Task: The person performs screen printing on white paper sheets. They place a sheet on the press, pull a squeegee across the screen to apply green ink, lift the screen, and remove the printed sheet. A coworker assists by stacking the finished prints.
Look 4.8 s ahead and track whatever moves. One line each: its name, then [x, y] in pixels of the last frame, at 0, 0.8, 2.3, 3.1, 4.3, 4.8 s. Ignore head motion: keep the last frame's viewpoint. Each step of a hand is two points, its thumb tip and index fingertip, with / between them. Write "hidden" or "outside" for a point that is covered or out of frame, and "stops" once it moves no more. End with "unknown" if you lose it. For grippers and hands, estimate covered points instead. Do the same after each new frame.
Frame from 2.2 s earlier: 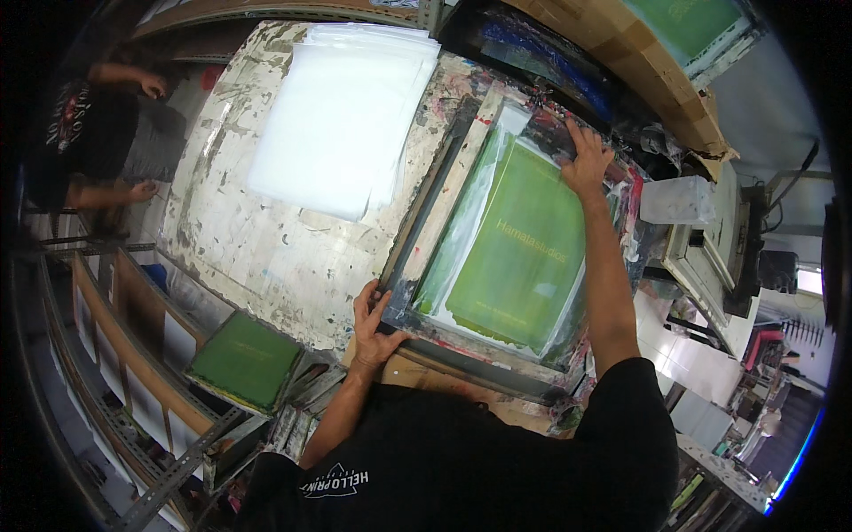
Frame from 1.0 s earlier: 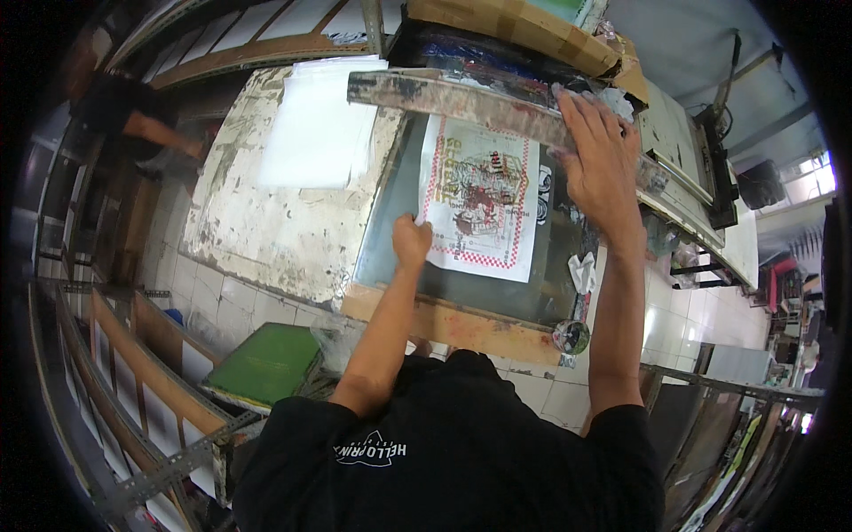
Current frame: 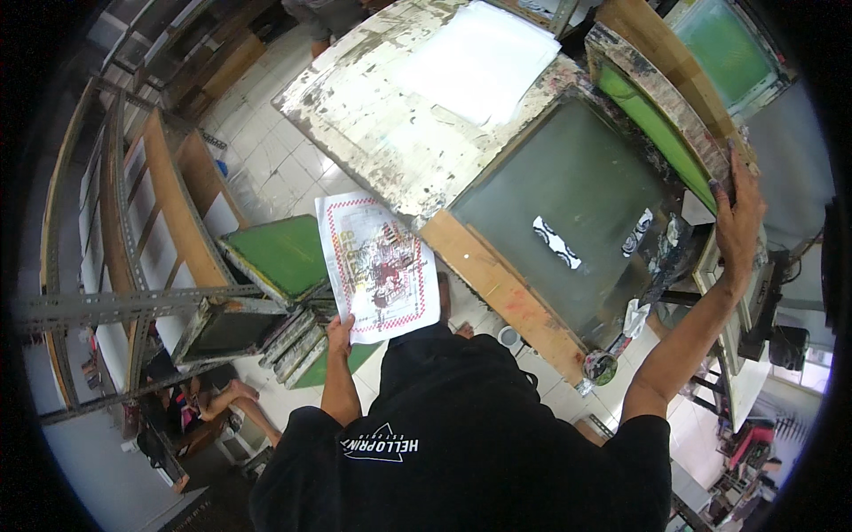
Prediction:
green mesh printing screen frame: [659, 120] [677, 110] [685, 90] [690, 93] [594, 186] [591, 188]
red-stained squeegee: hidden hidden hidden hidden [641, 131] [632, 146]
translucent white sheet: [477, 66] [477, 66] [533, 129] [601, 190] hidden hidden
left hand: [351, 314]/[348, 308] [615, 342]/[663, 331] [534, 196]/[545, 175] [581, 268]/[601, 250] [493, 233]/[486, 186] [495, 234]/[486, 186]
right hand: [722, 184]/[733, 146] [748, 143]/[765, 147] [755, 123]/[772, 128] [748, 105]/[756, 124] [643, 149]/[656, 123] [639, 155]/[638, 137]

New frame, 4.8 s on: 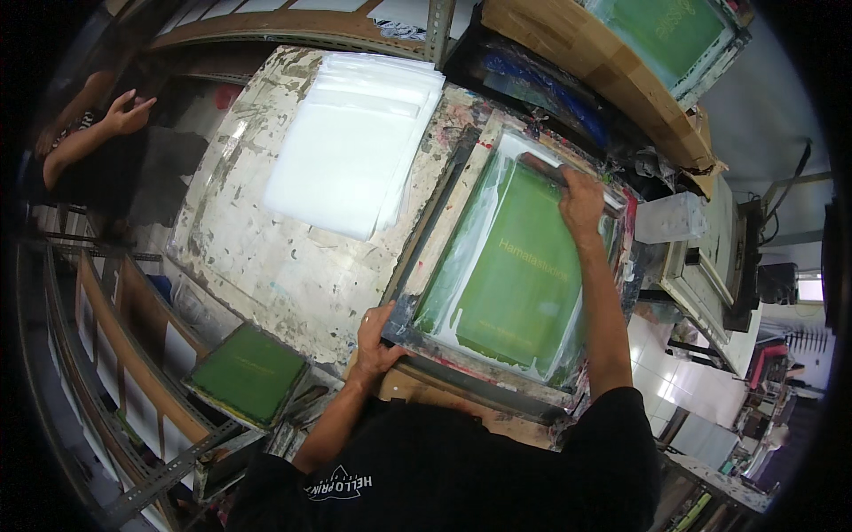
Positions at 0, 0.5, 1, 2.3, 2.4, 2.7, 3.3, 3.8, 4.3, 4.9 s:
green mesh printing screen frame: [516, 259] [518, 261] [516, 260] [513, 260] [513, 260] [512, 257] [536, 268] [651, 183] [657, 151] [619, 154]
red-stained squeegee: [559, 177] [564, 175] [563, 187] [562, 182] [564, 179] [566, 165] [526, 342] [704, 158] [721, 138] [709, 134]
translucent white sheet: hidden hidden hidden hidden hidden hidden hidden [586, 308] [541, 265] [335, 218]
left hand: [419, 350]/[394, 302] [418, 348]/[395, 300] [418, 347]/[395, 299] [413, 348]/[397, 307] [412, 348]/[397, 307] [412, 347]/[395, 306] [421, 338]/[391, 295] [503, 162]/[495, 137] [491, 156]/[484, 155] [235, 207]/[233, 211]
right hand: [570, 185]/[565, 164] [569, 184]/[562, 162] [566, 198]/[560, 176] [563, 205]/[566, 165] [566, 197]/[569, 156] [568, 178]/[568, 149] [521, 357]/[524, 319] [704, 203]/[706, 162] [700, 184]/[712, 141] [716, 170]/[725, 126]

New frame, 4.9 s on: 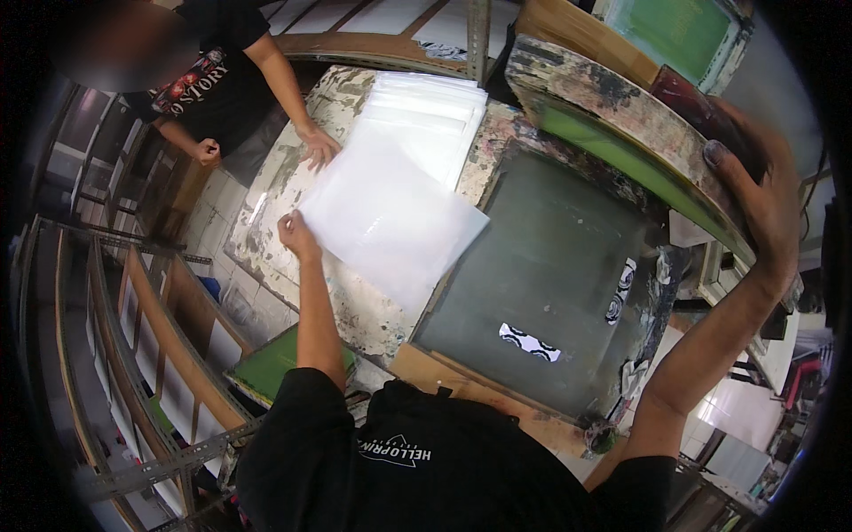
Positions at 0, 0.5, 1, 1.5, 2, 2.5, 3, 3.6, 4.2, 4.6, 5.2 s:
green mesh printing screen frame: [632, 146] [634, 146] [627, 136] [629, 142] [650, 155] [653, 160] [646, 156] [646, 164] [566, 263] [560, 261] [555, 265]
red-stained squeegee: [706, 117] [709, 114] [701, 110] [700, 116] [741, 152] [743, 161] [739, 155] [730, 151] [556, 323] [553, 300] [601, 177]
translucent white sheet: [390, 223] [317, 224] [317, 224] [317, 224] hidden hidden hidden hidden hidden hidden hidden
translucent white sheet: [419, 133] [419, 133] [408, 163] [479, 222] [574, 255] [576, 269] [573, 269] [572, 271] hidden hidden hidden
left hand: [295, 211]/[293, 215] [419, 213]/[412, 198] [388, 174]/[382, 175] [495, 292]/[498, 267] [554, 329]/[571, 319] [553, 344]/[570, 335] [555, 344]/[572, 334] [553, 336]/[573, 314] [467, 344]/[446, 283] [456, 338]/[445, 300] [454, 345]/[443, 303]
right hand: [715, 148]/[721, 108] [714, 144]/[716, 105] [710, 141]/[713, 104] [711, 147]/[711, 106] [691, 141]/[705, 116] [689, 151]/[702, 119] [697, 150]/[701, 125] [695, 160]/[701, 126] [560, 336]/[569, 302] [549, 315]/[553, 277] [603, 188]/[603, 156]

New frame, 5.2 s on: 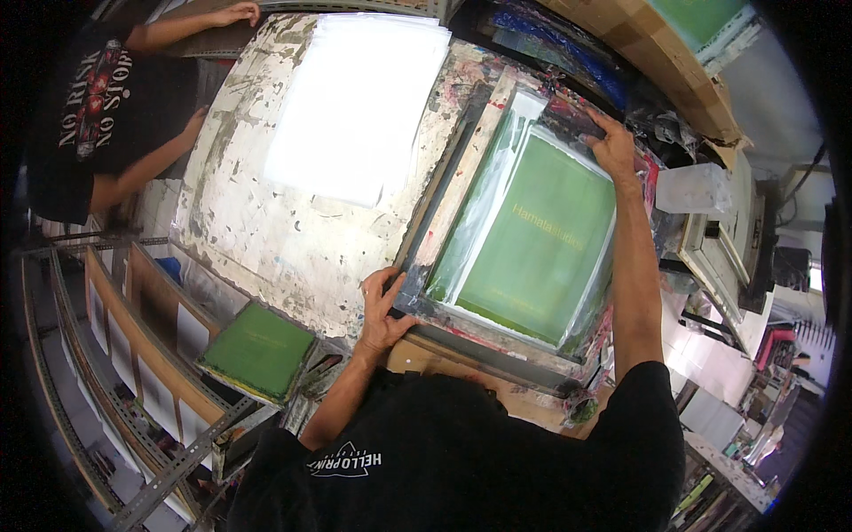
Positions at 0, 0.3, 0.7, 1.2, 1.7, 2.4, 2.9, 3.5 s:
green mesh printing screen frame: [530, 226] [539, 221] [568, 239] [683, 157] [693, 160] [644, 121] [651, 116] [689, 145]
red-stained squeegee: [583, 129] [573, 186] [551, 331] [798, 212] [771, 144] [736, 88] [739, 86] [796, 176]
translucent white sheet: hidden hidden hidden [555, 240] [556, 232] [301, 240] [111, 250] [111, 250]
translucent white sheet: [353, 113] [353, 113] [353, 113] [353, 113] [353, 113] [353, 113] [354, 114] [503, 198]
left hand: [420, 316]/[404, 273] [426, 317]/[404, 272] [435, 309]/[397, 257] [510, 133]/[500, 113] [464, 115]/[461, 115] [253, 179]/[231, 184] [349, 146]/[345, 145] [514, 274]/[533, 250]
right hand: [585, 141]/[586, 106] [572, 192]/[563, 165] [545, 354]/[560, 315] [768, 182]/[769, 122] [757, 152]/[769, 111] [753, 146]/[769, 108] [751, 134]/[753, 84] [748, 151]/[763, 116]

